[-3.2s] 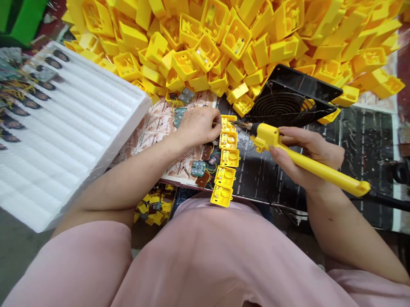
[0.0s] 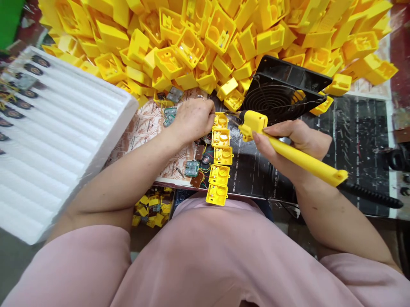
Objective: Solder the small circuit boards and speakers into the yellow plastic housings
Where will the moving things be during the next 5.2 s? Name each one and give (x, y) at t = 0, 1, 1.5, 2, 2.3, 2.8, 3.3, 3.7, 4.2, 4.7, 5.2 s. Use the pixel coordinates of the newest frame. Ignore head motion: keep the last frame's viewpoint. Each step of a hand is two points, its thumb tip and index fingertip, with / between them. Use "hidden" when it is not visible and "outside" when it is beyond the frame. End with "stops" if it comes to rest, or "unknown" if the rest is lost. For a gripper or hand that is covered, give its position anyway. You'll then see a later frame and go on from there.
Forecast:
yellow soldering gun: (274, 142) (324, 177) (337, 198) (322, 199) (391, 212) (376, 202) (245, 152) (237, 142) (249, 152) (263, 165) (282, 181)
yellow plastic housing: (220, 137) (220, 137) (212, 140) hidden hidden hidden hidden hidden hidden hidden hidden
yellow plastic housing: (223, 156) (223, 156) (214, 157) hidden hidden hidden hidden hidden hidden hidden hidden
yellow plastic housing: (219, 176) (219, 176) (202, 170) hidden hidden hidden hidden hidden hidden hidden hidden
yellow plastic housing: (217, 195) (217, 195) (188, 185) hidden hidden hidden hidden hidden hidden hidden hidden
yellow plastic housing: hidden hidden hidden hidden hidden (222, 131) (204, 162) (202, 181) (213, 172) (210, 167) (223, 175)
yellow plastic housing: hidden hidden hidden hidden hidden hidden (228, 161) (221, 152) (214, 155) (210, 151) (224, 158)
left hand: (209, 114)/(210, 115) (199, 176)/(214, 143) (193, 156)/(199, 151) (130, 232)/(143, 219) (201, 137)/(211, 130) (207, 130)/(205, 135) (210, 168)/(214, 146) (203, 185)/(205, 172) (217, 179)/(217, 155) (216, 174)/(217, 146) (179, 115)/(182, 109)
right hand: (252, 136)/(260, 136) (303, 166)/(327, 149) (313, 183)/(337, 169) (299, 186)/(324, 174) (350, 223)/outside (343, 201)/(402, 186) (230, 169)/(226, 158) (220, 159)/(223, 147) unknown

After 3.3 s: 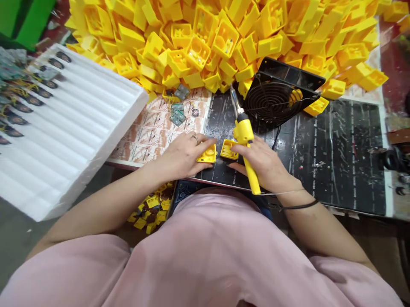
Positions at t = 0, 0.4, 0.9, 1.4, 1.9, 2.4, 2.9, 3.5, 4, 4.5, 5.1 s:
yellow soldering gun: (246, 145) (238, 136) (249, 145) (263, 155) (280, 169) (250, 157) (251, 155) (240, 157) (310, 177) (295, 193) (277, 197)
yellow plastic housing: (207, 153) (204, 170) (215, 162) (212, 159) (225, 166) (225, 166) (224, 165) (219, 161) stops
yellow plastic housing: (230, 150) (223, 142) (217, 145) (213, 143) (226, 148) (227, 148) (226, 149) (225, 144) stops
small wired circuit board with speaker: (181, 92) (181, 92) (181, 92) (181, 92) (182, 91) (182, 88) (183, 156) (194, 146) (197, 149) (200, 159) (202, 160)
left hand: (211, 162)/(216, 141) (205, 176)/(207, 164) (218, 171)/(219, 148) (217, 167)/(219, 141) (186, 109)/(188, 105) (183, 95)/(180, 91) (190, 154)/(185, 146) (196, 149)/(196, 148) (202, 147)/(204, 150) (208, 161)/(209, 163) (206, 162)/(207, 164)
right hand: (231, 162)/(228, 150) (222, 152)/(225, 141) unknown

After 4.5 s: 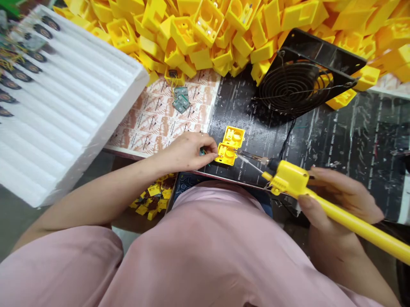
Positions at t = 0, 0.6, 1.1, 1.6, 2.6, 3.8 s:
yellow soldering gun: (311, 196) (290, 199) (285, 200) (292, 194) (297, 190) (300, 179)
left hand: (212, 153)/(213, 156) (209, 154)/(210, 156) (208, 155)/(211, 158) (211, 154)/(211, 157) (217, 145)/(216, 149) (221, 145)/(217, 148)
right hand: (288, 190)/(315, 168) (265, 197)/(276, 190) (264, 197)/(273, 199) (269, 191)/(276, 189) (276, 185)/(291, 168) (278, 190)/(298, 156)

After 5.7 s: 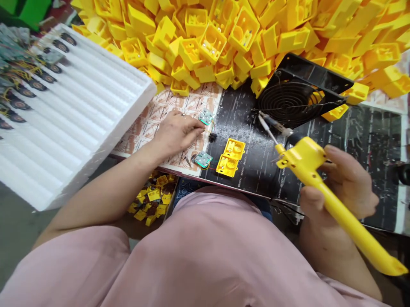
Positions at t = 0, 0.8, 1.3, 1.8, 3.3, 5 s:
yellow soldering gun: (318, 182) (301, 194) (286, 193) (299, 191) (291, 187) hidden
small wired circuit board with speaker: (205, 118) (214, 119) (215, 118) (216, 119) (217, 119) (211, 149)
left hand: (201, 126)/(202, 128) (222, 148)/(220, 152) (224, 147)/(219, 151) (225, 146)/(219, 150) (224, 142)/(222, 143) (222, 125)/(241, 129)
right hand: (300, 183)/(338, 149) (279, 187)/(296, 176) (264, 188)/(276, 192) (274, 184)/(282, 180) (270, 180)/(282, 179) unknown

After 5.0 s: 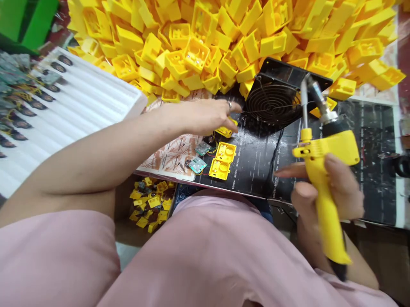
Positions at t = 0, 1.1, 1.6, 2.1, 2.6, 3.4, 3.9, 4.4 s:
yellow soldering gun: hidden (235, 129) (238, 132) (291, 170) (293, 177) (286, 171) (293, 167) (293, 168)
yellow plastic housing: (227, 128) (226, 139) stops
left hand: (212, 130)/(231, 132) (195, 140)/(196, 142) (202, 139)/(208, 137) (213, 139)/(215, 138) (212, 141)/(213, 144) (213, 142)/(213, 145) stops

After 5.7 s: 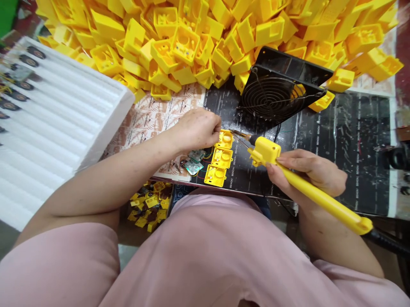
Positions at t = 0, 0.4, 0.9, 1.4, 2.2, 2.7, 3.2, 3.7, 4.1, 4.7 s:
yellow soldering gun: (285, 171) (310, 172) (320, 187) (323, 185) outside outside (339, 203) (268, 159) (283, 160) (274, 168)
yellow plastic housing: (215, 176) (215, 176) (156, 206) hidden hidden hidden hidden hidden hidden hidden
yellow plastic housing: hidden hidden hidden hidden hidden hidden (266, 152) (251, 162) (258, 163) (251, 173)
yellow plastic housing: hidden hidden hidden hidden hidden hidden (232, 148) (224, 134) (232, 159) (231, 159)
yellow plastic housing: hidden hidden hidden hidden hidden (200, 96) (216, 143) (219, 140) (221, 137) (235, 134)
left hand: (212, 132)/(214, 134) (215, 129)/(214, 128) (171, 193)/(177, 177) (202, 84)/(213, 36) (199, 88)/(206, 55) (208, 107)/(211, 88) (211, 150)/(221, 136) (224, 145)/(219, 133) (238, 149)/(231, 131) (236, 135)/(234, 121)
right hand: (263, 165)/(273, 169) (288, 162)/(311, 147) (298, 172)/(330, 162) (303, 173)/(329, 162) outside outside unknown

